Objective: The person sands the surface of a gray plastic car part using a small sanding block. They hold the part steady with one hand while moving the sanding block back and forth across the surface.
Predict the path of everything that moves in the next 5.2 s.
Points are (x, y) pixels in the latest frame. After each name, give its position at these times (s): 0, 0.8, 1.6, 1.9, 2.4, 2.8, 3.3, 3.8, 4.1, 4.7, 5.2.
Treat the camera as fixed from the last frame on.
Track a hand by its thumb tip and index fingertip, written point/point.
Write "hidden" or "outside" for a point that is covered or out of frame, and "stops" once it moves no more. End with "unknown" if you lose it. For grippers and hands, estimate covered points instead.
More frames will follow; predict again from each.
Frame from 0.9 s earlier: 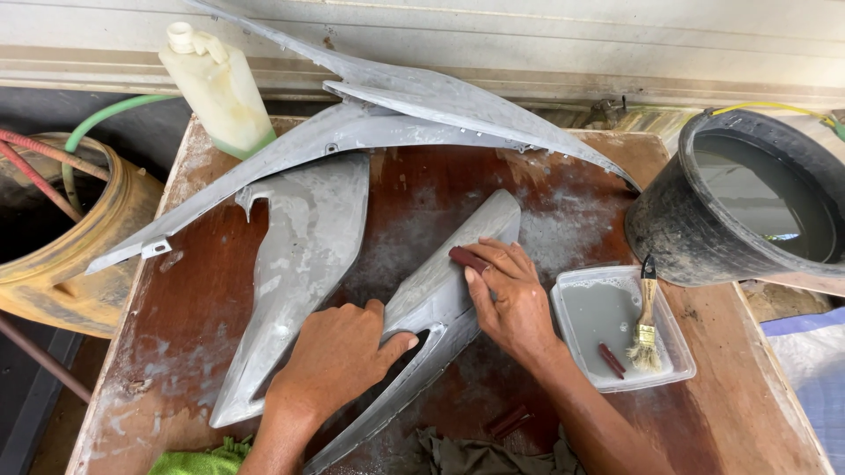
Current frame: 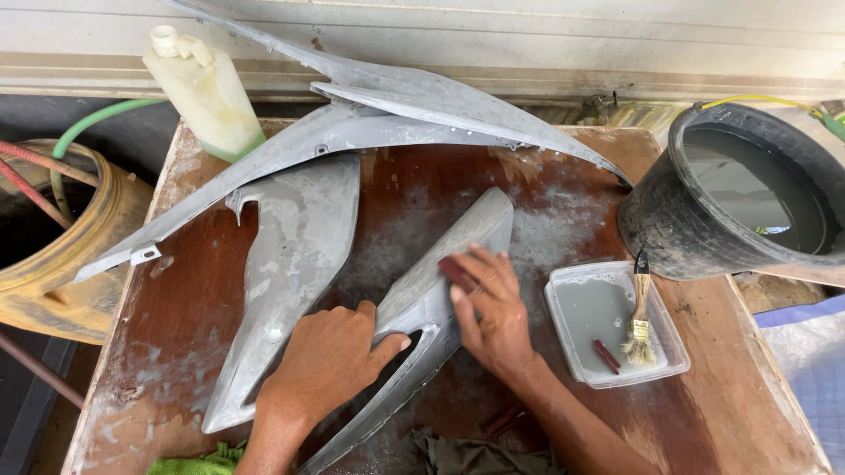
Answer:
small dark red sanding block: (457, 274) (442, 302) (432, 321) (442, 314) (450, 293) (454, 278) (467, 253) (474, 243) (446, 271) (469, 249) (464, 252)
left hand: (399, 333)/(355, 343) (400, 333)/(356, 341) (401, 334)/(357, 343) (403, 333)/(358, 343) (400, 332)/(357, 343) (400, 333)/(357, 344) (404, 330)/(364, 340) (409, 327)/(374, 323) (410, 329)/(377, 322) (409, 330)/(377, 310) (410, 331)/(380, 300)
right hand: (455, 288)/(445, 281) (436, 315)/(424, 303) (429, 336)/(418, 316) (439, 326)/(428, 311) (445, 310)/(436, 291) (452, 295)/(440, 276) (466, 263)/(452, 257) (472, 258)/(464, 244) (448, 284)/(438, 281) (464, 266)/(458, 252) (459, 268)/(452, 252)

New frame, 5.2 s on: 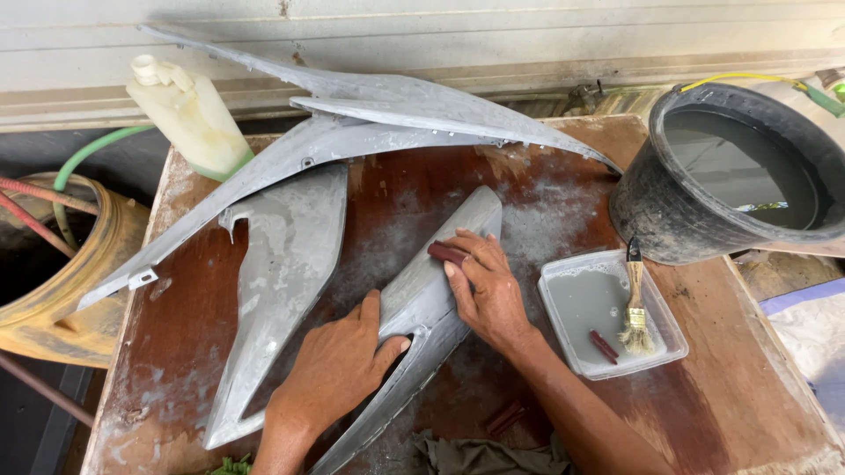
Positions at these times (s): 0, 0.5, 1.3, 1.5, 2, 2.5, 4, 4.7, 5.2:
small dark red sanding block: (449, 253) (445, 259) (431, 249) (408, 276) (407, 267) (424, 248) (457, 253) (453, 252) (575, 266)
left hand: (398, 335)/(369, 306) (397, 336)/(366, 297) (396, 335)/(368, 301) (396, 337)/(368, 307) (398, 339)/(367, 301) (395, 340)/(369, 308) (407, 331)/(383, 283) (441, 301)/(425, 250) (567, 326)/(554, 276)
right hand: (445, 269)/(437, 254) (445, 267)/(433, 266) (432, 265)/(422, 255) (422, 296)/(398, 279) (415, 278)/(408, 277) (428, 263)/(417, 257) (456, 267)/(445, 255) (455, 269)/(454, 267) (574, 283)/(565, 273)

